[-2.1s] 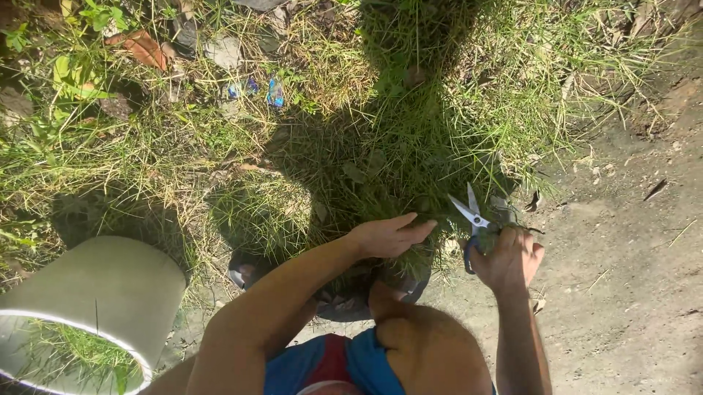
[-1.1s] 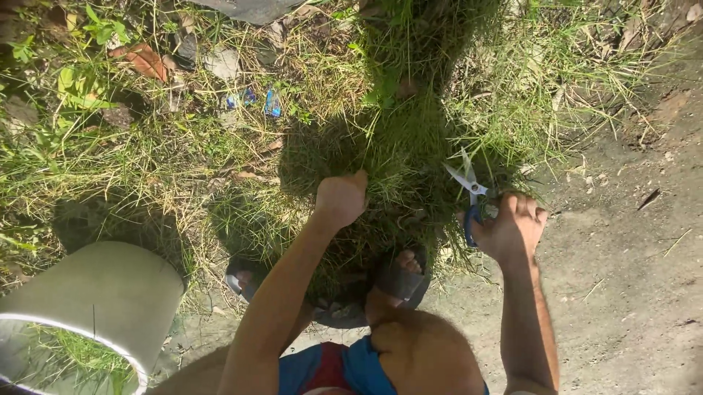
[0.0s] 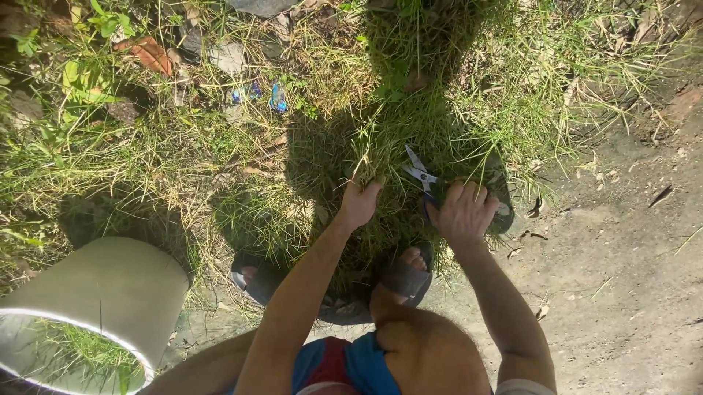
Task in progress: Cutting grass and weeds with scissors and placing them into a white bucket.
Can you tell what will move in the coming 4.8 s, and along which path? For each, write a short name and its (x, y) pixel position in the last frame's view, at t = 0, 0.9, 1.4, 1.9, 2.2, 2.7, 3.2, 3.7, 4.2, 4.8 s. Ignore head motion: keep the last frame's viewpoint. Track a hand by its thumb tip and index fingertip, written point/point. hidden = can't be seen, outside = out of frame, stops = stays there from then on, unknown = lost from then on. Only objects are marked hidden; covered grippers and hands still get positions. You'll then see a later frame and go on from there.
blue-handled scissors: (427, 181) (442, 223) (402, 201) (374, 187) (376, 189) (467, 200) (438, 142) (425, 178) (416, 116) (441, 143)
bunch of green grass: (377, 165) (383, 183) (316, 136) (327, 156) (321, 168) (350, 167) (337, 187) (347, 165) (368, 161) (323, 175)
left hand: (377, 186)/(382, 177) (376, 202)/(373, 184) (324, 156)/(325, 146) (326, 166)/(331, 167) (310, 167)/(317, 171) (371, 187)/(335, 171) (356, 197)/(335, 178) (377, 179)/(346, 154) (401, 180)/(368, 142) (364, 190)/(313, 161)
right hand: (429, 207)/(463, 187) (442, 239)/(431, 240) (426, 214)/(376, 216) (388, 188)/(342, 175) (366, 212)/(372, 198) (450, 222)/(496, 217) (436, 169)/(476, 143) (423, 197)/(459, 186) (420, 145)/(462, 124) (427, 170)/(476, 156)

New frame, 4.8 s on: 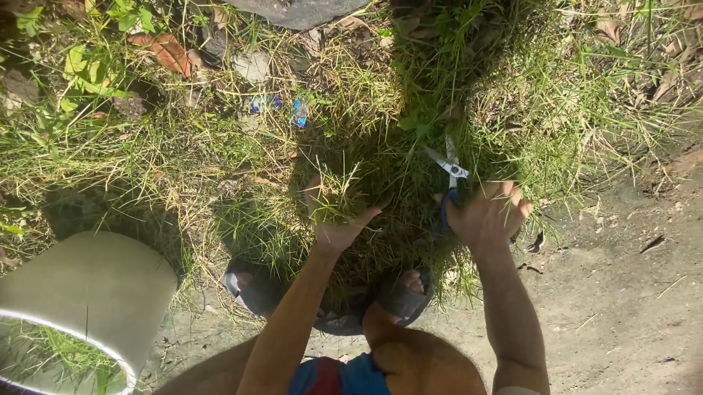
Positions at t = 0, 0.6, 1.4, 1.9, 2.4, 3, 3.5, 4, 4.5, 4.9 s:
blue-handled scissors: (455, 172) (445, 162) (541, 272) (525, 214) (465, 159) (473, 238) (492, 141) (434, 206) (295, 272) (141, 297)
white plastic bucket: (81, 316) (81, 316) (81, 316) (81, 316) (81, 316) (81, 316) (81, 316) (81, 316) (81, 316) (84, 360)
bunch of green grass: (338, 197) (341, 196) (535, 227) (422, 124) (409, 162) (345, 223) (385, 232) (352, 220) (151, 329) (150, 285)
left hand: (376, 214)/(329, 182) (374, 211)/(325, 173) (512, 208)/(531, 188) (426, 127)/(419, 106) (407, 190)/(383, 175) (354, 236)/(344, 225) (365, 235)/(368, 224) (344, 232)/(328, 210) (182, 329)/(166, 308) (173, 282)/(159, 284)
right hand: (438, 198)/(488, 188) (444, 184)/(471, 178) (527, 274)/(519, 276) (522, 227)/(497, 210) (457, 181)/(457, 169) (461, 256)/(476, 245) (483, 170)/(531, 167) (429, 232)/(464, 207) (307, 297)/(315, 277) (157, 322)/(163, 291)

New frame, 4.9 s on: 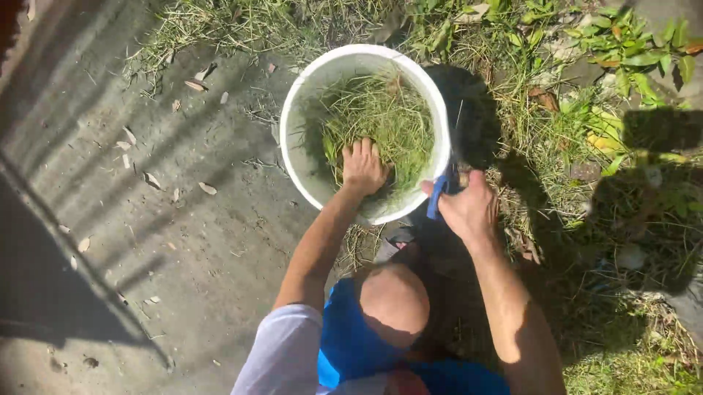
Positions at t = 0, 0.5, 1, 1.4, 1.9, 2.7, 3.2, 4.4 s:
blue-handled scissors: (449, 167) (479, 152) (494, 163) (606, 392) outside outside (516, 383) (576, 366)
white plastic bucket: (366, 134) (373, 144) (347, 136) (381, 127) stops
left hand: (394, 161)/(371, 142) (364, 234)/(368, 194) (369, 208)/(358, 180) (540, 316)/(566, 308) (488, 387)/(503, 394) (508, 394)/(528, 388) (513, 353)/(551, 324) (506, 387)/(532, 384)
right hand: (427, 189)/(459, 183) (444, 167)/(458, 172) (477, 197)/(485, 205) outside outside outside (509, 391)/outside (556, 383)/outside

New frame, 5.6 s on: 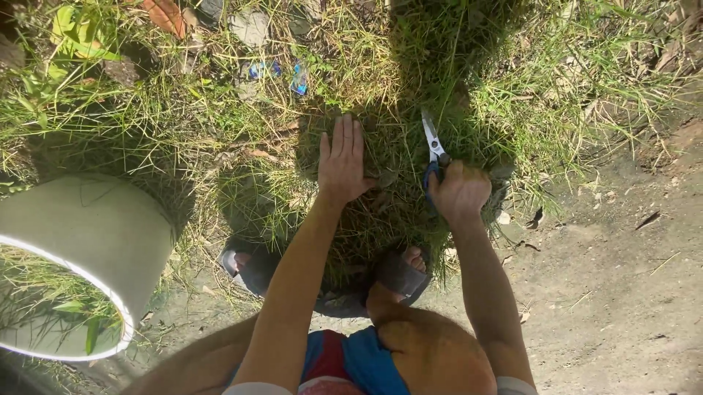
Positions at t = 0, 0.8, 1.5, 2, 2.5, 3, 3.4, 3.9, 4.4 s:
blue-handled scissors: (436, 149) (458, 131) (453, 157) (451, 159) (485, 220) (414, 171) (402, 150) (370, 120) (375, 130)
left hand: (380, 185)/(354, 122) (383, 189)/(357, 125) (382, 186)/(357, 124) (384, 189)/(354, 127) (407, 181)/(431, 154) (312, 125)/(307, 125) (312, 133)/(319, 128) (322, 160)/(318, 156) (324, 177)/(319, 169)
right hand: (433, 174)/(453, 175) (447, 154)/(477, 160) (443, 180)/(478, 171) (434, 185)/(450, 186) (475, 232)/(485, 246) (414, 195)/(445, 182) (406, 174)/(426, 174) (378, 148)/(402, 141) (385, 156)/(408, 151)

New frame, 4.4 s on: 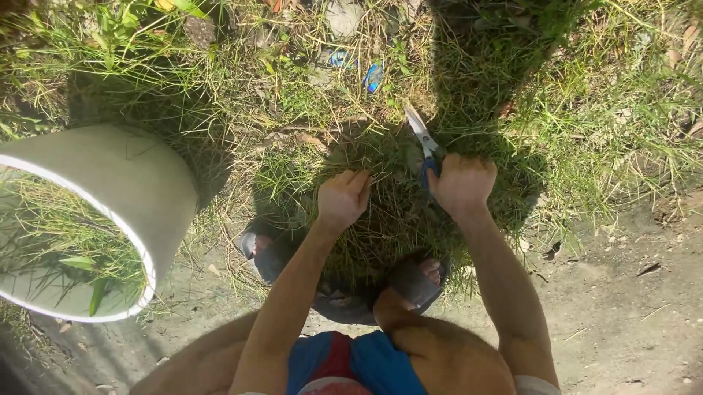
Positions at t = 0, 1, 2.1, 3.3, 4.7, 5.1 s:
blue-handled scissors: (427, 145) (502, 209) (477, 154) (437, 155) (387, 214) (390, 215)
small tuft of grass: hidden hidden (464, 108) (475, 92) (323, 170) (356, 184)
left hand: (369, 181)/(366, 172) (462, 87)/(478, 58) (430, 123)/(425, 119) (454, 112)/(445, 114) (327, 184)/(325, 198) (357, 199)/(350, 215)
right hand: (430, 172)/(456, 172) (496, 226)/(509, 229) (491, 156)/(463, 164) (454, 171)/(427, 168) (399, 212)/(403, 192) (401, 106)/(421, 102)

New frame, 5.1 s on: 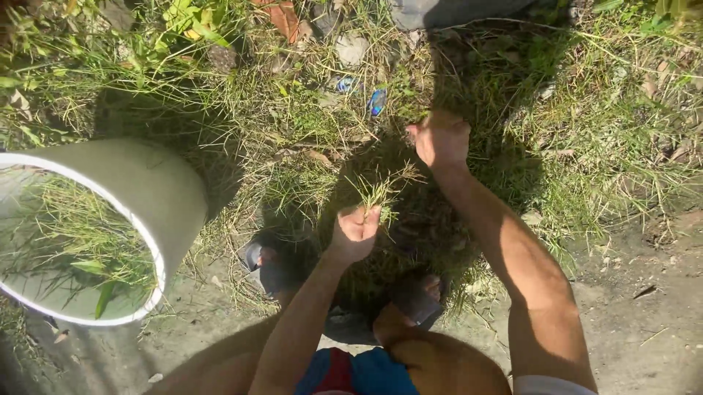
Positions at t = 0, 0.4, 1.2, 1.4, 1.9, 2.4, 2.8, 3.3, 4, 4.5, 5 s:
small tuft of grass: (373, 195) (374, 179) (402, 148) (428, 172) (477, 157) (440, 208) (454, 233) (437, 219) (412, 178) (420, 192) (451, 162)
left hand: (374, 209)/(367, 225) (379, 189)/(374, 212) (410, 160)/(411, 179) (433, 179)/(434, 192) (486, 177)/(477, 151) (446, 230)/(433, 215) (458, 237)/(450, 239) (445, 242)/(442, 232) (421, 206)/(408, 193) (428, 216)/(413, 194) (465, 176)/(461, 176)
right hand: (415, 122)/(434, 119) (441, 121)/(441, 129) (435, 196)/(435, 203) (439, 219)/(452, 195) (471, 258)/(517, 248) (459, 257)/(466, 270) (465, 255)/(462, 266) (427, 274)/(437, 269) (488, 88)/(532, 22) (547, 71)/(541, 97) (519, 160)/(509, 170)

